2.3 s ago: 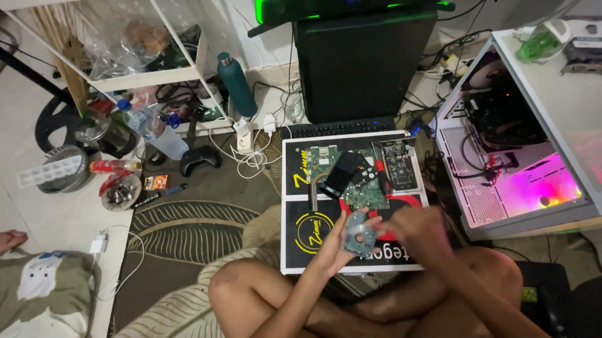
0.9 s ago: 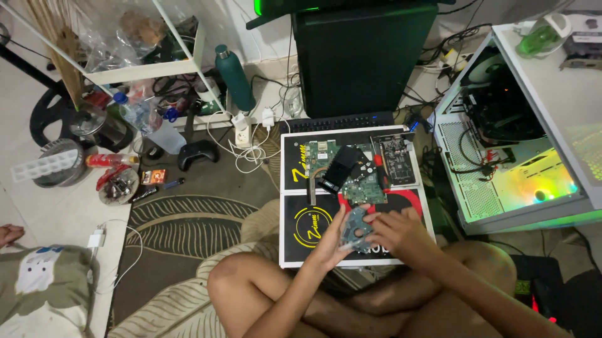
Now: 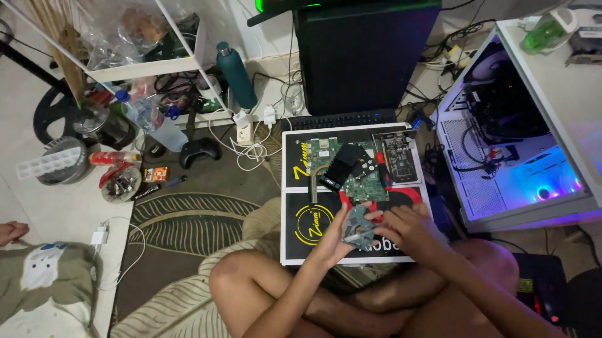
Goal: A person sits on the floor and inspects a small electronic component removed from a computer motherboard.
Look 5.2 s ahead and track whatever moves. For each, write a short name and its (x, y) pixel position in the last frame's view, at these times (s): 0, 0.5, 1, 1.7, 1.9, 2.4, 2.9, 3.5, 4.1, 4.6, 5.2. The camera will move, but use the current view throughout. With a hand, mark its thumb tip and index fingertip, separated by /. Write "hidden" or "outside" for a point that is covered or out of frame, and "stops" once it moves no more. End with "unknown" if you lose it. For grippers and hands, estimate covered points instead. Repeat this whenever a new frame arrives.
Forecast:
toothbrush: (380, 232) (383, 218) (386, 214) (383, 216) (383, 217) (380, 234) (380, 226) (382, 227) (377, 235) (382, 211) (378, 222)
right hand: (372, 232)/(387, 226) (379, 218)/(395, 219) (376, 215)/(393, 215) (372, 220)/(389, 218) (375, 221)/(390, 216) (366, 238)/(381, 231) (371, 230)/(388, 226) (369, 231)/(385, 226) (367, 238)/(380, 230) (370, 213)/(390, 218) (372, 226)/(388, 225)

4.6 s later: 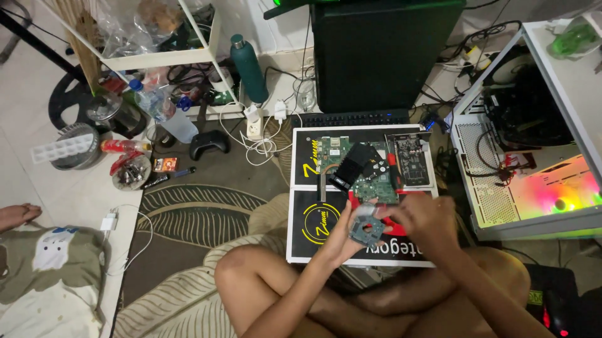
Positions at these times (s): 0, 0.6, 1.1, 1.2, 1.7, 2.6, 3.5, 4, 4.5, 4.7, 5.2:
toothbrush: (392, 208) (387, 219) (398, 214) (393, 235) (402, 227) (390, 225) (385, 235) (389, 216) (396, 209) (391, 220) (387, 233)
right hand: (381, 210)/(400, 215) (381, 223)/(397, 223) (395, 217)/(411, 215) (384, 240)/(396, 235) (400, 229)/(410, 225) (380, 227)/(396, 224) (370, 237)/(388, 229) (377, 219)/(396, 222) (391, 209)/(408, 209) (383, 220)/(399, 220) (382, 236)/(383, 222)

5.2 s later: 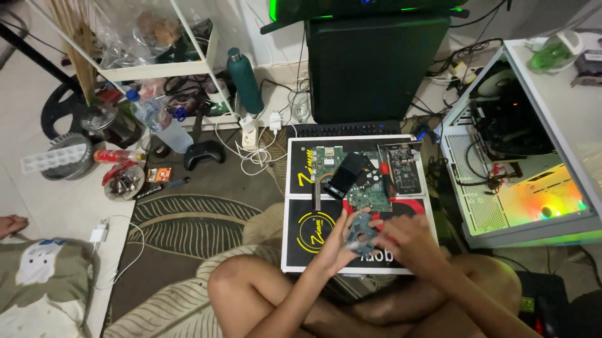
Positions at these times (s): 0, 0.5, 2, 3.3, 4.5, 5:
toothbrush: (381, 240) (394, 217) (392, 220) (383, 237) stops
left hand: (343, 210)/(370, 208) (342, 209)/(366, 209) (346, 210)/(359, 201) (347, 206)/(368, 205) stops
right hand: (377, 243)/(377, 230) (387, 216)/(402, 213) (386, 220)/(402, 218) (369, 237)/(386, 234) (366, 236)/(383, 230) (370, 232)/(390, 232)

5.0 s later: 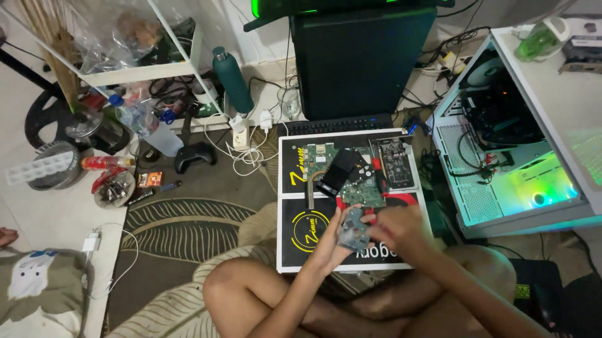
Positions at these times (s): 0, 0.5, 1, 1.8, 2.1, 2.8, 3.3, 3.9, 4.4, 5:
small blue circuit board: (354, 230) (354, 232) (355, 231) (352, 226) (352, 225) (352, 227) (352, 222) (343, 211) stops
toothbrush: (374, 232) (382, 209) (376, 217) (385, 230) (385, 236) (394, 229) (378, 235) (372, 226) (367, 230) (378, 222)
left hand: (336, 206)/(358, 203) (336, 207)/(360, 205) (336, 208)/(363, 204) (339, 209)/(352, 196) (336, 208)/(352, 196) (338, 210)/(350, 197) (335, 206)/(358, 199) (332, 207)/(329, 193) (327, 205)/(339, 194) (321, 203)/(347, 191)
right hand: (362, 231)/(381, 231) (376, 212)/(394, 208) (370, 216)/(388, 225) (374, 238)/(392, 235) (380, 240)/(395, 237) (384, 230)/(398, 231) (380, 238)/(386, 232) (382, 234)/(376, 220) (384, 240)/(374, 227) (388, 233)/(379, 221)

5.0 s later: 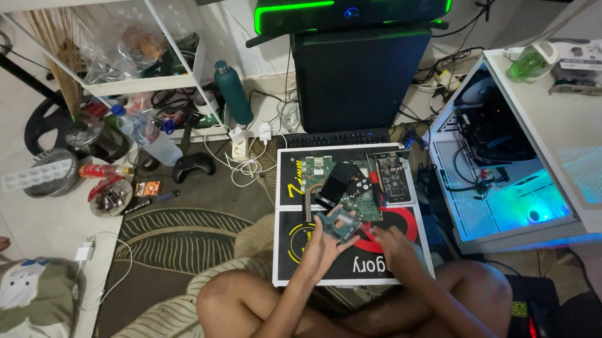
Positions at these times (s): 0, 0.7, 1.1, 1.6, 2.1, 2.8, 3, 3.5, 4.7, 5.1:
small blue circuit board: (339, 223) (343, 227) (344, 232) (347, 234) (348, 237) (338, 227) (333, 225) (327, 223) (347, 233) (348, 235)
toothbrush: (373, 236) (373, 236) (371, 240) (367, 242) (364, 245) (364, 246) (371, 242) (358, 248) (359, 249) (366, 241)
left hand: (316, 217)/(341, 205) (313, 216)/(343, 204) (322, 223)/(351, 210) (327, 223)/(352, 209) (332, 228)/(358, 213) (313, 218)/(343, 207) (310, 218)/(335, 203) (305, 216)/(327, 201) (328, 226)/(349, 211) (327, 224)/(350, 218)
right hand: (383, 247)/(374, 234) (385, 249)/(374, 236) (384, 255)/(369, 239) (384, 255)/(369, 234) (378, 256)/(368, 238) (382, 258)/(366, 240) (387, 255)/(369, 235) (377, 257)/(363, 245) (377, 258)/(365, 244) (384, 255)/(368, 238)

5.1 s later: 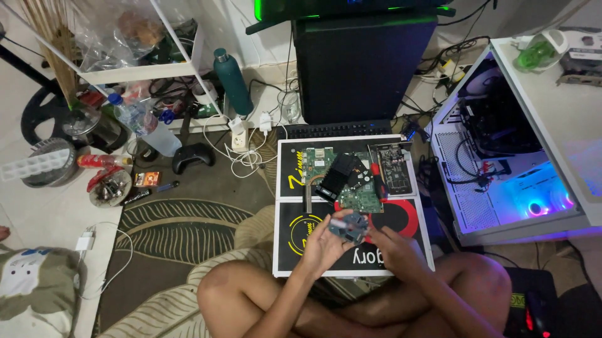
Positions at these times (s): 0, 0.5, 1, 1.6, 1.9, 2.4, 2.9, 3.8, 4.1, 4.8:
small blue circuit board: (349, 227) (348, 226) (347, 230) (336, 224) (332, 225) (338, 228) (342, 228) (337, 220) (341, 223) (348, 234)
toothbrush: (367, 233) (360, 243) (368, 230) (367, 235) (363, 248) (369, 236) (373, 224) (385, 235) (380, 241) (388, 254)
left hand: (329, 216)/(351, 210) (329, 217)/(350, 204) (330, 219)/(357, 210) (316, 215)/(337, 201) (312, 216)/(333, 202) (314, 216)/(343, 207) (315, 215)/(351, 208) (338, 224)/(343, 221) (341, 227)/(346, 215) (351, 236)/(350, 210)
right hand: (385, 247)/(369, 230) (375, 252)/(364, 240) (380, 241)/(371, 228) (378, 249)/(369, 242) (378, 255)/(371, 253) (375, 245)/(370, 241) (387, 242)/(371, 228) (386, 238)/(383, 234) (381, 241)/(378, 237) (374, 251)/(376, 233)

